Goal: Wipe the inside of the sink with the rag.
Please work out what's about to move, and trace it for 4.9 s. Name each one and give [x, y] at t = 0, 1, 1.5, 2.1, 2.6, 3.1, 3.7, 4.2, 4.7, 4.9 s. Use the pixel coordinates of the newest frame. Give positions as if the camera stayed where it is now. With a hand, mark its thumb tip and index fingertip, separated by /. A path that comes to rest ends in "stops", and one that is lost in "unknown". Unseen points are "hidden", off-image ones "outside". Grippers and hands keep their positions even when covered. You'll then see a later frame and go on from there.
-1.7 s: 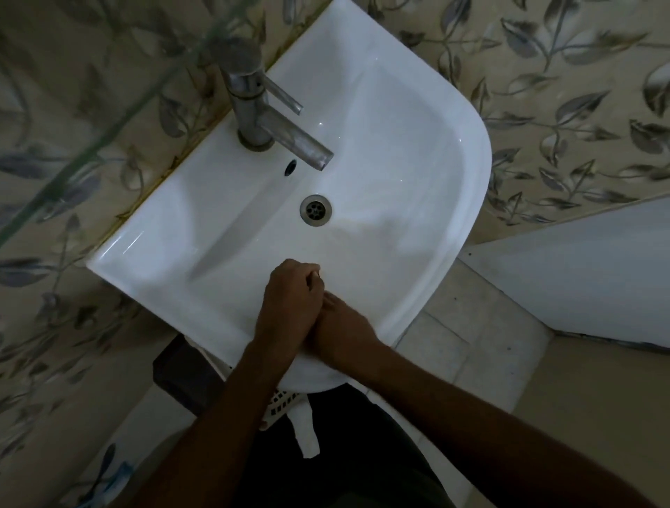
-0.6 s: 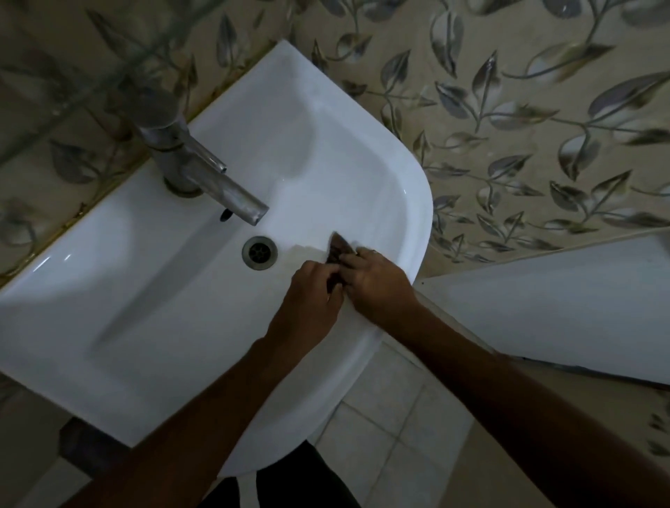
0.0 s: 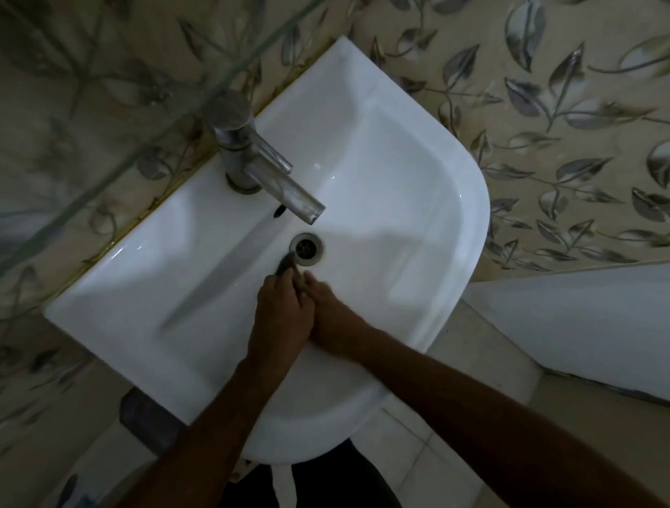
dark patterned rag: [288, 268] [197, 321] [197, 384] [122, 327] [104, 280] [126, 289] [270, 234] [307, 195] [350, 142] [347, 158]
left hand: [303, 290]/[291, 268] [224, 350]/[227, 335] [150, 392]/[162, 380] [109, 367]/[105, 340] [86, 359]/[90, 319] [143, 309]/[134, 279] [241, 295]/[236, 260] [280, 251]/[280, 231] [297, 253]/[305, 228] [300, 252]/[306, 230]
right hand: [300, 317]/[290, 282] [230, 370]/[223, 338] [210, 416]/[202, 355] [121, 388]/[112, 333] [117, 325]/[106, 280] [138, 346]/[127, 296] [273, 232]/[288, 218] [302, 202]/[299, 198] [347, 148]/[351, 139] [338, 177]/[355, 148]

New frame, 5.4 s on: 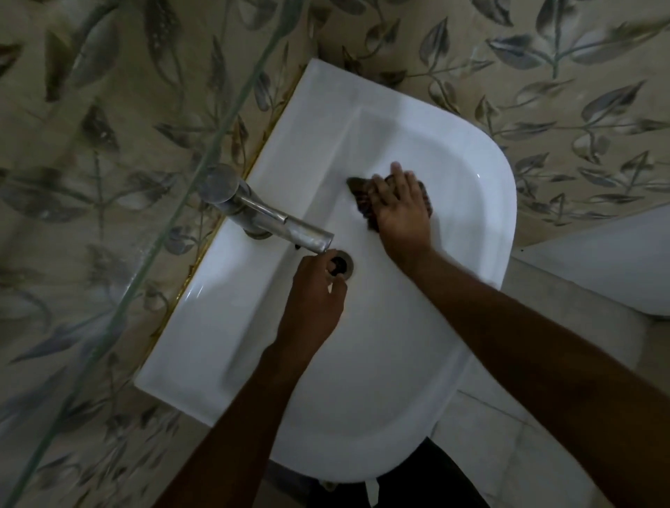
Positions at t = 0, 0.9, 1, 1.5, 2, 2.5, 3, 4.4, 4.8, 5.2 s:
dark patterned rag: [383, 199] [422, 159] [421, 126] [433, 318] [409, 371] [329, 445] [264, 439] [168, 365] [225, 427] [231, 423]
left hand: [340, 274]/[336, 250] [410, 263]/[407, 234] [415, 264]/[413, 236] [419, 340]/[421, 318] [318, 415]/[328, 396] [261, 481]/[266, 458] [210, 494]/[216, 475] [151, 468]/[154, 458] [163, 459]/[166, 453] [201, 426]/[207, 412]
right hand: [380, 211]/[376, 186] [450, 165]/[434, 144] [446, 133]/[432, 110] [442, 322]/[430, 302] [442, 383]/[437, 348] [332, 477]/[338, 431] [280, 484]/[266, 447] [179, 395]/[178, 372] [257, 454]/[226, 429] [245, 471]/[225, 437]

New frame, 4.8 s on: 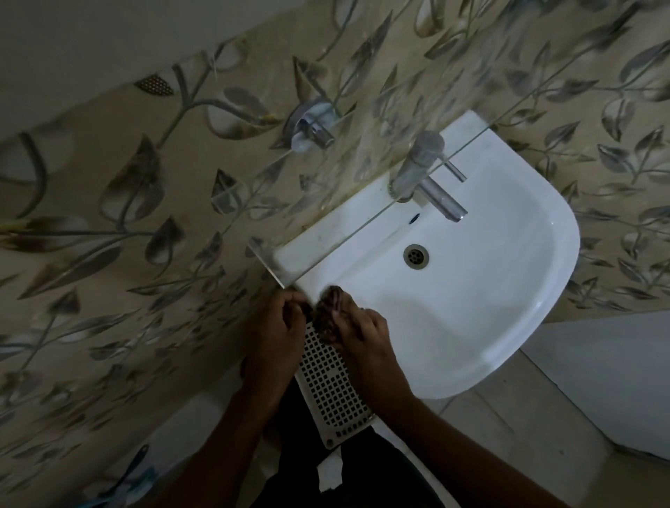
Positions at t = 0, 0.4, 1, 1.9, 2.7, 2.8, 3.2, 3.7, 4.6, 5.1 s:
dark patterned rag: [331, 312] [343, 308] [369, 332] [525, 276] [483, 142] [465, 133] [420, 161] [433, 188] [307, 244] [352, 338]
left hand: [298, 305]/[308, 298] [331, 295]/[337, 289] [366, 307]/[376, 306] [517, 298]/[523, 285] [495, 242]/[488, 209] [478, 244]/[470, 212] [449, 258]/[442, 231] [403, 253]/[397, 226] [288, 305]/[275, 282] [342, 341]/[347, 333]
right hand: [342, 345]/[336, 312] [340, 347]/[335, 316] [353, 373]/[359, 335] [532, 295]/[541, 272] [493, 152]/[491, 135] [471, 137]/[469, 123] [423, 171]/[417, 159] [424, 202]/[430, 183] [304, 249]/[301, 243] [363, 367]/[354, 337]

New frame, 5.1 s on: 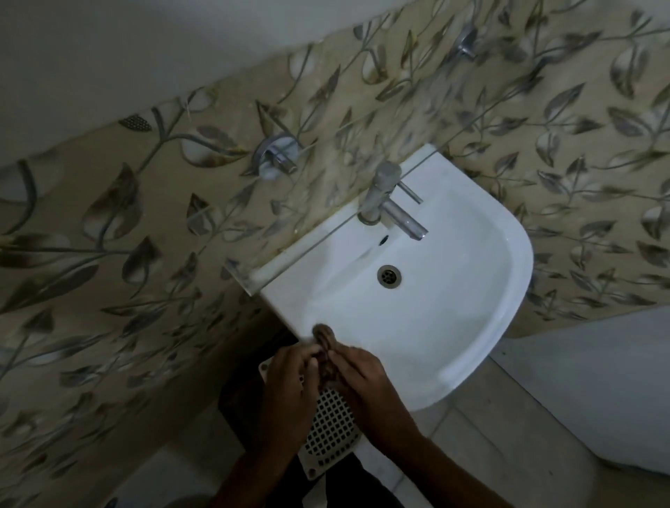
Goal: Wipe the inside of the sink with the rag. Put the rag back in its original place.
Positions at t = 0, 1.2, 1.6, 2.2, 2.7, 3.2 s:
dark patterned rag: [326, 354] [331, 360] [388, 389] [303, 449] [306, 409] [312, 395]
left hand: [315, 355]/[320, 348] [318, 357]/[323, 346] [357, 378]/[361, 366] [263, 438]/[270, 423] [295, 430]/[293, 407] [306, 431]/[298, 399]
right hand: [338, 383]/[327, 352] [352, 397]/[336, 359] [413, 415]/[401, 379] [314, 453]/[307, 429] [312, 423]/[310, 402] [311, 409]/[314, 398]

